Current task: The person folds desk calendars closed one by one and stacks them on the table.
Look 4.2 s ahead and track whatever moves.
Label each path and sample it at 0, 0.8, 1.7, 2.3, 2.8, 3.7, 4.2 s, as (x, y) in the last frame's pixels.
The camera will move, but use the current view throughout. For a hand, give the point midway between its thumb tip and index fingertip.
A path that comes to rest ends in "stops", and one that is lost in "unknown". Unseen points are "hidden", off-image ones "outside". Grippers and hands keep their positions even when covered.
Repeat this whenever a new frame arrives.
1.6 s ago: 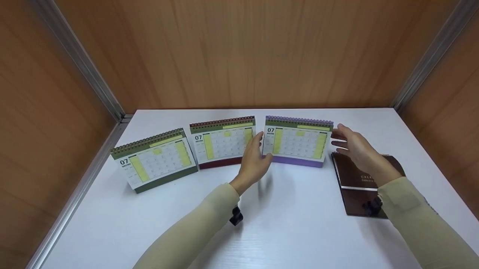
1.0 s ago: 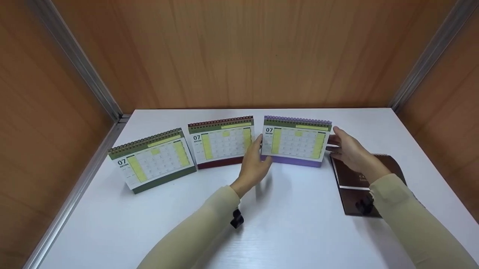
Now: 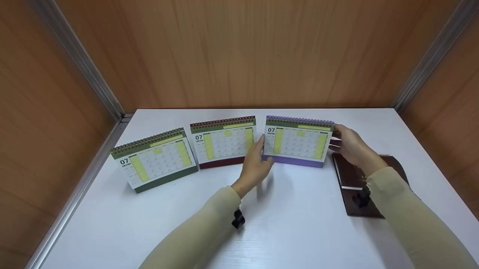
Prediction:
right hand: (326, 127) (328, 113) (333, 108) (334, 111) (334, 118) (333, 130) (330, 136)

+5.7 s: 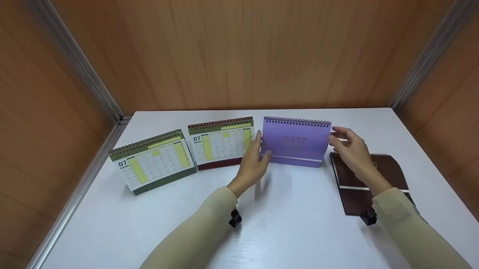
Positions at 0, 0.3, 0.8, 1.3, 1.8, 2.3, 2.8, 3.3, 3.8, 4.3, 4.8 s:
purple desk calendar: (296, 143) (296, 142) (296, 142) (296, 143) (299, 145) (300, 146) (296, 153) (291, 165) (286, 174) (285, 179) (285, 184)
left hand: (261, 141) (261, 136) (260, 134) (260, 135) (262, 136) (261, 138) (257, 143) (253, 149) (250, 157) (250, 162) (249, 165)
right hand: (327, 131) (326, 129) (321, 133) (319, 135) (323, 134) (328, 134) (324, 138) (318, 147) (311, 156) (309, 161) (307, 165)

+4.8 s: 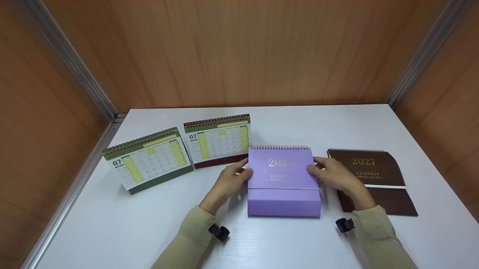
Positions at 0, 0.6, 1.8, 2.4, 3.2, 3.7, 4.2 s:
left hand: (247, 163) (249, 166) (252, 174) (252, 174) (251, 163) (264, 159) (268, 164)
right hand: (305, 163) (305, 169) (306, 172) (306, 171) (303, 156) (290, 159) (285, 163)

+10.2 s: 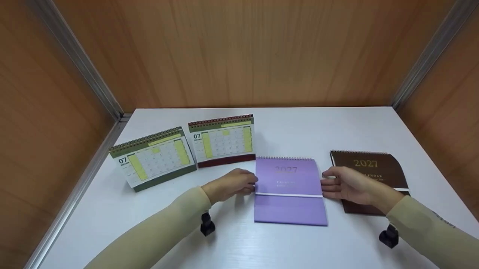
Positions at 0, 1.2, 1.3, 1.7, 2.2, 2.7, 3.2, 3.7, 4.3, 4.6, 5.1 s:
purple desk calendar: (289, 191) (289, 189) (289, 190) (287, 189) (288, 187) (291, 186) (296, 185) (309, 181) (334, 176) (345, 177) (363, 178)
left hand: (253, 179) (252, 178) (252, 179) (251, 178) (252, 179) (255, 179) (260, 179) (271, 175) (295, 169) (305, 169) (323, 172)
right hand: (318, 175) (314, 176) (314, 176) (315, 178) (313, 177) (317, 174) (322, 172) (335, 168) (358, 164) (369, 164) (386, 167)

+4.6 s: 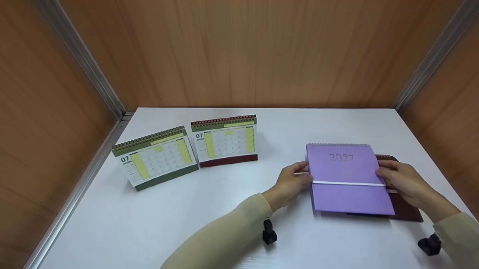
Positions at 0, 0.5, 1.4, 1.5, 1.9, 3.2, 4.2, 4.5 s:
purple desk calendar: (347, 179) (365, 180) (377, 182) stops
left hand: (308, 170) (325, 173) (340, 177) (340, 177) (341, 178) (347, 188) (264, 143) (231, 125)
right hand: (371, 166) (388, 169) (403, 169) (404, 170) (403, 171) (401, 174) (386, 144) (367, 136)

